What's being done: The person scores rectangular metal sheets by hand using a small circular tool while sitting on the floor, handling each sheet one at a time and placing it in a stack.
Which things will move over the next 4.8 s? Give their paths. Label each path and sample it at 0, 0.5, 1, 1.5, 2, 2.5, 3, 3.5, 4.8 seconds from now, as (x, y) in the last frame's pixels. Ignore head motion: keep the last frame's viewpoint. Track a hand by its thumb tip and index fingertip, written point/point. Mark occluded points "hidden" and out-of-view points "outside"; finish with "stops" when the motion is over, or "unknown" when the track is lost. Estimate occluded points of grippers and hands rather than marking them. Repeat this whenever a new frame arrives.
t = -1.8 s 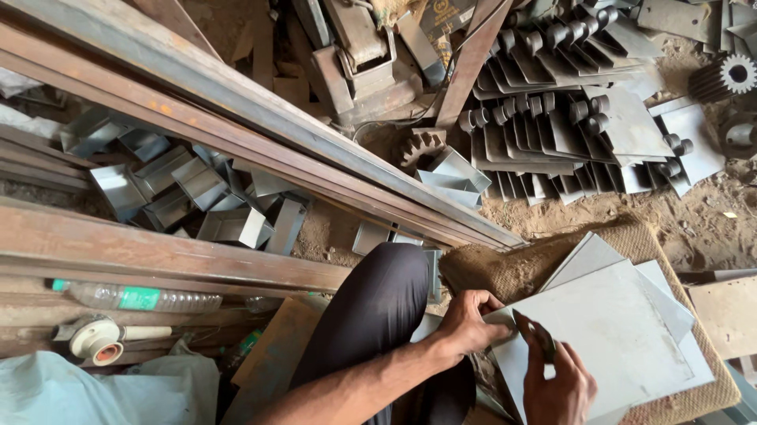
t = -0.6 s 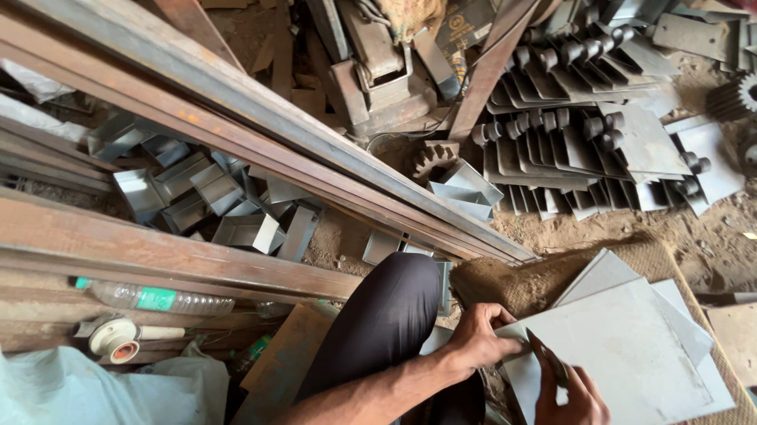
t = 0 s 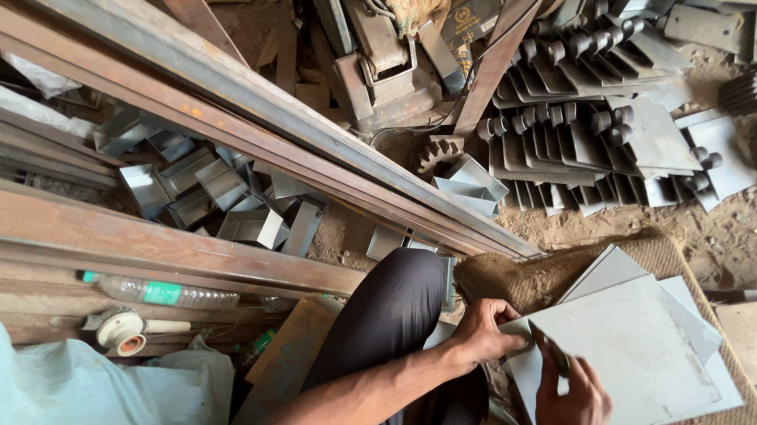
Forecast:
small green and orange cutting disc: (550, 348) (552, 356) (553, 346) (548, 344) (541, 327) (544, 336) (554, 350) (558, 361) (555, 354)
right hand: (547, 349)/(547, 336) (549, 356)/(552, 344) (552, 348)/(553, 338) (548, 348)/(548, 336) (542, 333)/(543, 325) (545, 339)/(548, 330) (550, 354)/(552, 338) stops

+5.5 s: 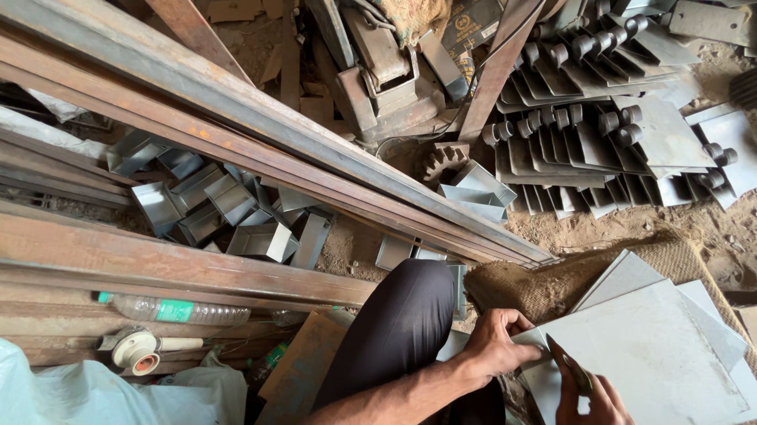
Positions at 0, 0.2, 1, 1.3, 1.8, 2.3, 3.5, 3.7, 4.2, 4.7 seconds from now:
small green and orange cutting disc: (569, 362) (556, 342) (559, 343) (565, 360) (567, 365) (559, 346) (548, 332) (559, 352) (559, 324) (553, 320)
small square metal template: (530, 340) (527, 340) (529, 339) (526, 339) (528, 340) (527, 338) (524, 335) (526, 337) (525, 320) (525, 321)
left hand: (539, 354)/(529, 339) (540, 356)/(529, 338) (541, 355)/(533, 339) (538, 352)/(528, 332) (536, 353)/(528, 338) (538, 352)/(532, 338) (534, 353)/(529, 336) (535, 349)/(527, 332) (532, 334)/(530, 320) (537, 333)/(532, 320)
right hand: (568, 365)/(569, 354) (556, 348)/(557, 334) (559, 350)/(561, 337) (567, 364)/(566, 350) (562, 365)/(561, 347) (558, 351)/(560, 339) (550, 339)/(551, 330) (558, 358)/(558, 344) (561, 335)/(560, 325) (553, 328)/(554, 321)

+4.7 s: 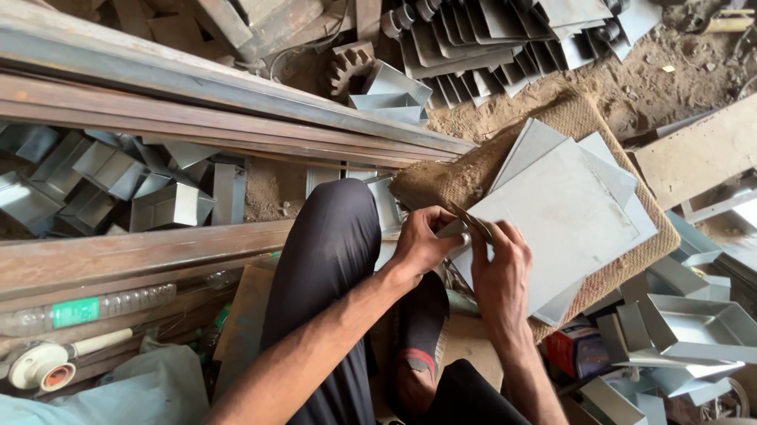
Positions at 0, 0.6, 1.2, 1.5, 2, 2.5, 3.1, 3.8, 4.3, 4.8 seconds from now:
small green and orange cutting disc: (472, 223) (482, 239) (487, 252) (471, 224) (470, 236) (472, 237) (475, 239) (488, 251) (478, 241) (468, 233)
left hand: (465, 239)/(459, 228) (466, 243)/(459, 231) (462, 244)/(458, 233) (462, 241)/(456, 231) (467, 250)/(461, 238) (467, 256)/(461, 244) (468, 254)/(457, 239) (470, 252)/(454, 235) (469, 252)/(459, 238) (468, 255)/(461, 247)
right hand: (473, 232)/(474, 224) (483, 243)/(482, 236) (484, 255)/(486, 246) (472, 230)/(472, 221) (473, 242)/(474, 238) (474, 241)/(475, 237) (476, 245)/(476, 240) (487, 257)/(488, 247) (479, 247)/(480, 239) (472, 241)/(473, 234)

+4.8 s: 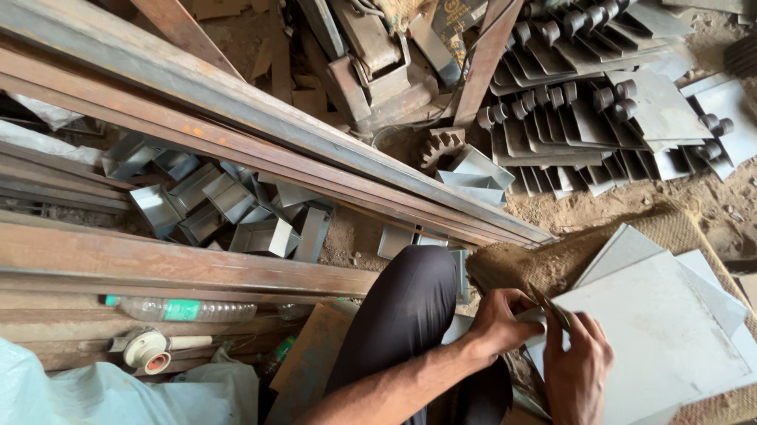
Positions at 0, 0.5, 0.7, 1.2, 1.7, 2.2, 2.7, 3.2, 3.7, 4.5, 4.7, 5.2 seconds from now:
small green and orange cutting disc: (550, 308) (565, 330) (554, 308) (635, 375) stops
small square metal template: (531, 318) (533, 320) (533, 317) (523, 295) stops
left hand: (544, 331)/(537, 322) (540, 333)/(535, 320) (540, 333)/(536, 318) (531, 302)/(516, 288) (529, 292)/(508, 281) (528, 293)/(517, 290) (528, 293)/(511, 286) (528, 295)/(519, 294) (529, 294)/(511, 285) stops
right hand: (553, 318)/(555, 311) (563, 333)/(563, 323) (557, 313)/(558, 308) (635, 377)/(637, 375) (634, 370)/(635, 372) (633, 369)/(635, 373) (634, 370)/(637, 376) stops

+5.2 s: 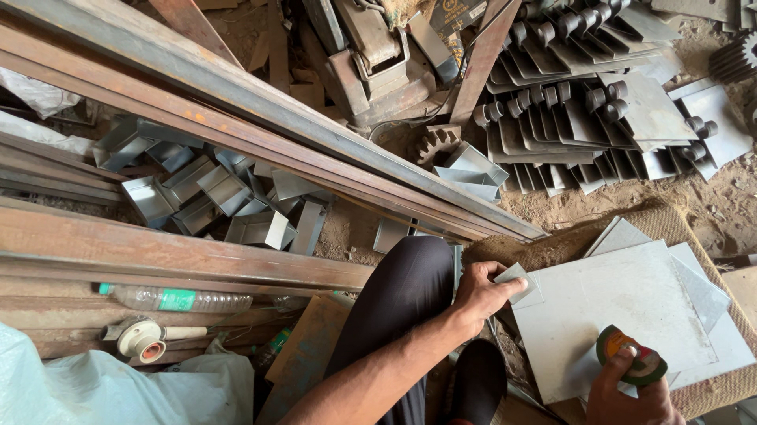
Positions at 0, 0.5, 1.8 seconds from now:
small green and orange cutting disc: (630, 357) (634, 352) (604, 338)
small square metal template: (516, 282) (515, 275) (510, 260)
rectangular grey metal sheet: (608, 320) (608, 320) (613, 302)
left hand: (526, 284)/(508, 277) (526, 280)/(519, 279) (510, 258)/(494, 243)
right hand: (628, 355)/(633, 357) (628, 353)/(631, 354) (607, 338)/(611, 341)

